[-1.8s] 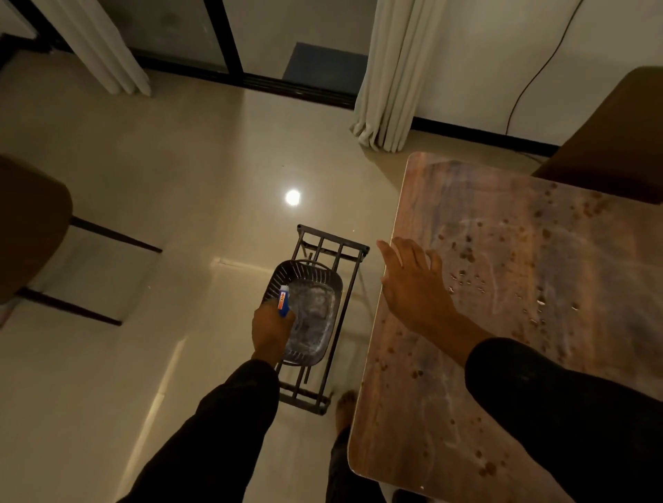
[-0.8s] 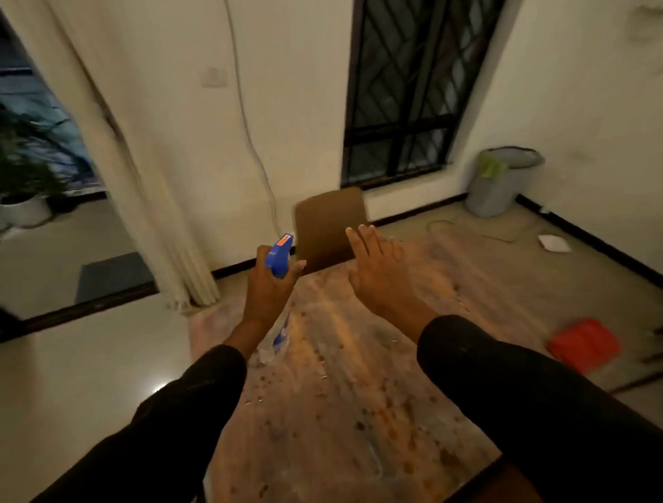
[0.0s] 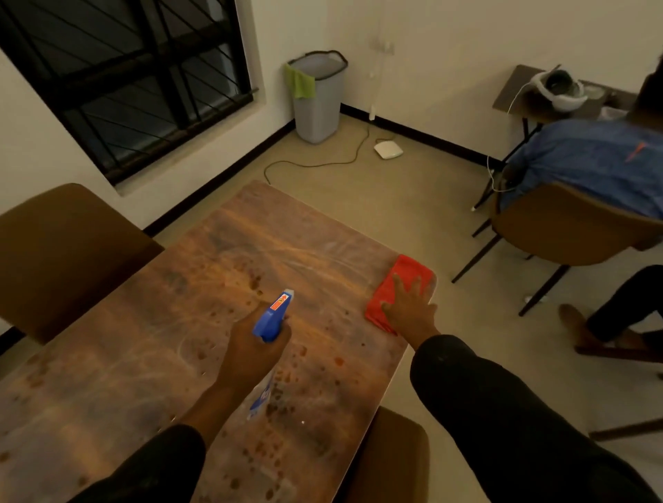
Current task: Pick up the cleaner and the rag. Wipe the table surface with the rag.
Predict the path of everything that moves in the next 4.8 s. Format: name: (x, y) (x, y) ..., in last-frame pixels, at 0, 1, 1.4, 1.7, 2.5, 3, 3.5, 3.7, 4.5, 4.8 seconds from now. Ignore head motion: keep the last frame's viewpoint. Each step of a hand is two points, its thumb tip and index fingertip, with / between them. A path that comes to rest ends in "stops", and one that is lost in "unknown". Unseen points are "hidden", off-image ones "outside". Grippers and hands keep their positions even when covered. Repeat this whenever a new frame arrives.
clear spray bottle with blue trigger head: (269, 328) (193, 345) outside outside outside outside outside outside outside outside
red cloth rag: (399, 294) (294, 293) (19, 411) outside outside outside outside outside outside outside
left hand: (285, 327)/(279, 331) (216, 338)/(207, 346) outside outside outside outside outside outside outside outside
right hand: (381, 303)/(396, 276) (281, 269)/(293, 271) (80, 365)/(96, 333) outside outside outside outside outside outside outside

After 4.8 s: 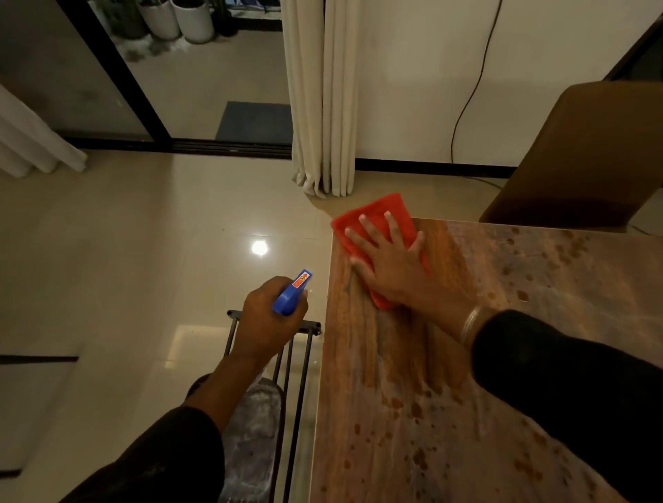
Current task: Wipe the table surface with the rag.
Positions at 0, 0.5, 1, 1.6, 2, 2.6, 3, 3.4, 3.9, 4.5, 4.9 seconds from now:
clear spray bottle with blue trigger head: (287, 302) (279, 295) (283, 289) (343, 259) (378, 227) (393, 230) (368, 259) (331, 313) (305, 320) (295, 318) (313, 309)
red cloth rag: (379, 245) (351, 270) (397, 304) (458, 334) (502, 294) (558, 282) (554, 307) (373, 366) (461, 377) (340, 400) (368, 324)
left hand: (306, 293)/(300, 294) (297, 288)/(292, 287) (304, 285)/(299, 288) (372, 259)/(356, 259) (412, 230)/(389, 226) (421, 234)/(410, 233) (402, 261)/(381, 259) (355, 309)/(346, 313) (328, 311)/(318, 317) (320, 310)/(309, 311) (344, 303)/(327, 300)
right hand: (352, 258)/(351, 228) (337, 282)/(329, 249) (382, 325)/(379, 283) (444, 349)/(441, 310) (482, 301)/(494, 265) (540, 291)/(546, 261) (530, 309)/(542, 272) (340, 378)/(357, 327) (429, 383)/(442, 339) (329, 421)/(326, 371) (353, 344)/(354, 305)

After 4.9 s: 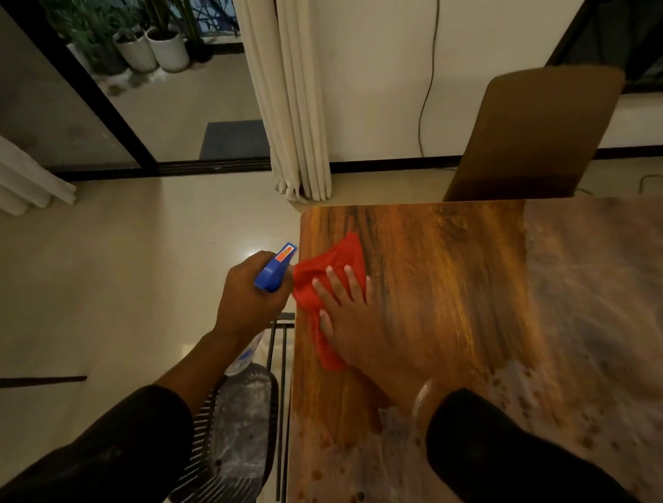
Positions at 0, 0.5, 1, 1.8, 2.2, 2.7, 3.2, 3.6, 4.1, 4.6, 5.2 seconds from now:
clear spray bottle with blue trigger head: (271, 277) (373, 225) (454, 211) (531, 194) (576, 182) (619, 181) (652, 192) (623, 184) (654, 213) outside outside
red cloth rag: (333, 296) (477, 326) (507, 221) (531, 229) (591, 297) (606, 298) (595, 216) outside (616, 223) outside outside
left hand: (294, 269)/(284, 271) (400, 222)/(388, 219) (479, 210)/(466, 222) (556, 195)/(543, 195) (610, 179)/(578, 187) (643, 180)/(634, 173) outside (644, 184)/(652, 182) outside outside outside
right hand: (320, 313)/(320, 281) (466, 347)/(465, 310) (493, 220)/(500, 197) (518, 239)/(524, 209) (571, 310)/(576, 269) (595, 323)/(596, 281) (583, 217)/(587, 192) (661, 387)/(661, 339) (605, 232)/(601, 206) outside outside

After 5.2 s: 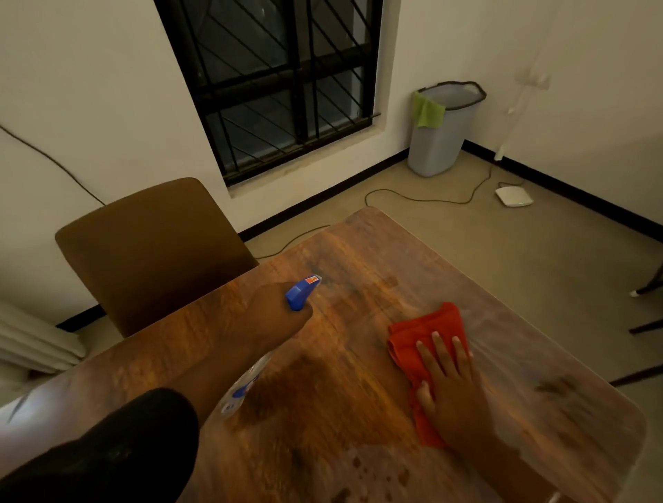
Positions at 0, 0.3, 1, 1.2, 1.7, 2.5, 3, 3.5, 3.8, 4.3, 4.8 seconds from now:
clear spray bottle with blue trigger head: (298, 298) (287, 290) (239, 298) (232, 294) (180, 289) (151, 288) (214, 256) (258, 239) (277, 232) (281, 231) (283, 224)
red cloth rag: (430, 363) (429, 363) (316, 335) (367, 288) (300, 341) (242, 308) (298, 305) (333, 301) (332, 252) (357, 270) (374, 269)
left hand: (306, 302)/(299, 308) (301, 295)/(292, 303) (258, 298)/(254, 289) (252, 295)/(248, 289) (204, 282)/(196, 283) (170, 272)/(164, 275) (233, 244)/(228, 250) (275, 229)/(268, 234) (297, 223)/(288, 222) (302, 227)/(297, 226) (303, 222)/(300, 222)
right hand: (422, 387)/(419, 349) (423, 386)/(420, 348) (305, 362)/(300, 323) (357, 297)/(361, 270) (291, 368)/(283, 332) (230, 326)/(224, 302) (299, 324)/(289, 294) (335, 319)/(324, 290) (319, 262)/(317, 240) (351, 280)/(348, 256) (368, 281)/(368, 257)

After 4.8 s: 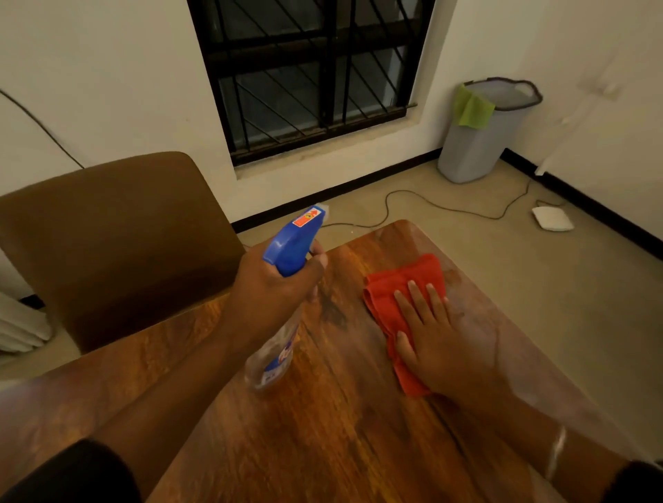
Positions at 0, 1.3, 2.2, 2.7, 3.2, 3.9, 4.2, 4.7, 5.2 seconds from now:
clear spray bottle with blue trigger head: (290, 253) (337, 295) (338, 374) (263, 394) (233, 501) outside outside outside outside
red cloth rag: (407, 314) (478, 363) (520, 367) (370, 461) (455, 425) outside outside outside outside
left hand: (321, 253)/(317, 254) (379, 296)/(371, 290) (374, 374)/(365, 402) (309, 405)/(294, 402) outside/(270, 488) outside outside outside outside
right hand: (397, 331)/(398, 293) (459, 379)/(459, 331) (501, 381)/(507, 341) outside/(359, 443) (426, 436)/(442, 393) outside outside outside outside/(628, 502)

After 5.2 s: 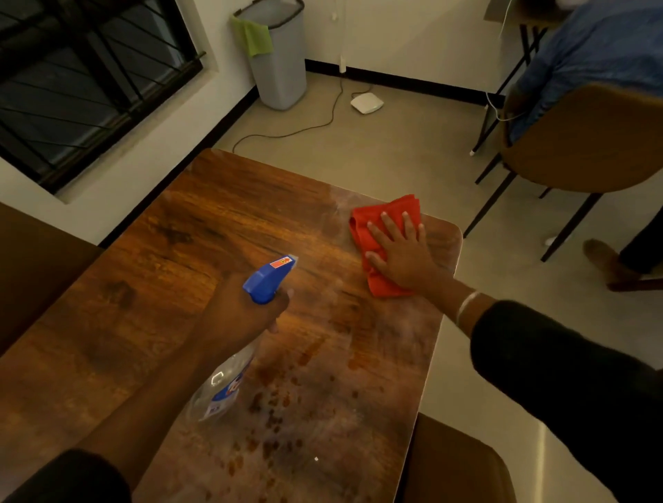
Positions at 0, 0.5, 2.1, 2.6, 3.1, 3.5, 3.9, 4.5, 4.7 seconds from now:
clear spray bottle with blue trigger head: (264, 286) (246, 241) hidden hidden (257, 213) (260, 224) (255, 234) (226, 252) (215, 256)
red cloth rag: (387, 243) (331, 317) (314, 202) (409, 252) (398, 261) (435, 245) (411, 340) (392, 357) (375, 316)
left hand: (290, 289)/(277, 304) (273, 241)/(261, 254) unknown
right hand: (368, 253)/(371, 226) (326, 348)/(305, 316) (286, 212)/(293, 179) (381, 260)/(385, 232) (377, 272)/(375, 241) (422, 231)/(431, 211) (393, 360)/(376, 321) (380, 406)/(353, 351) (348, 344)/(332, 297)

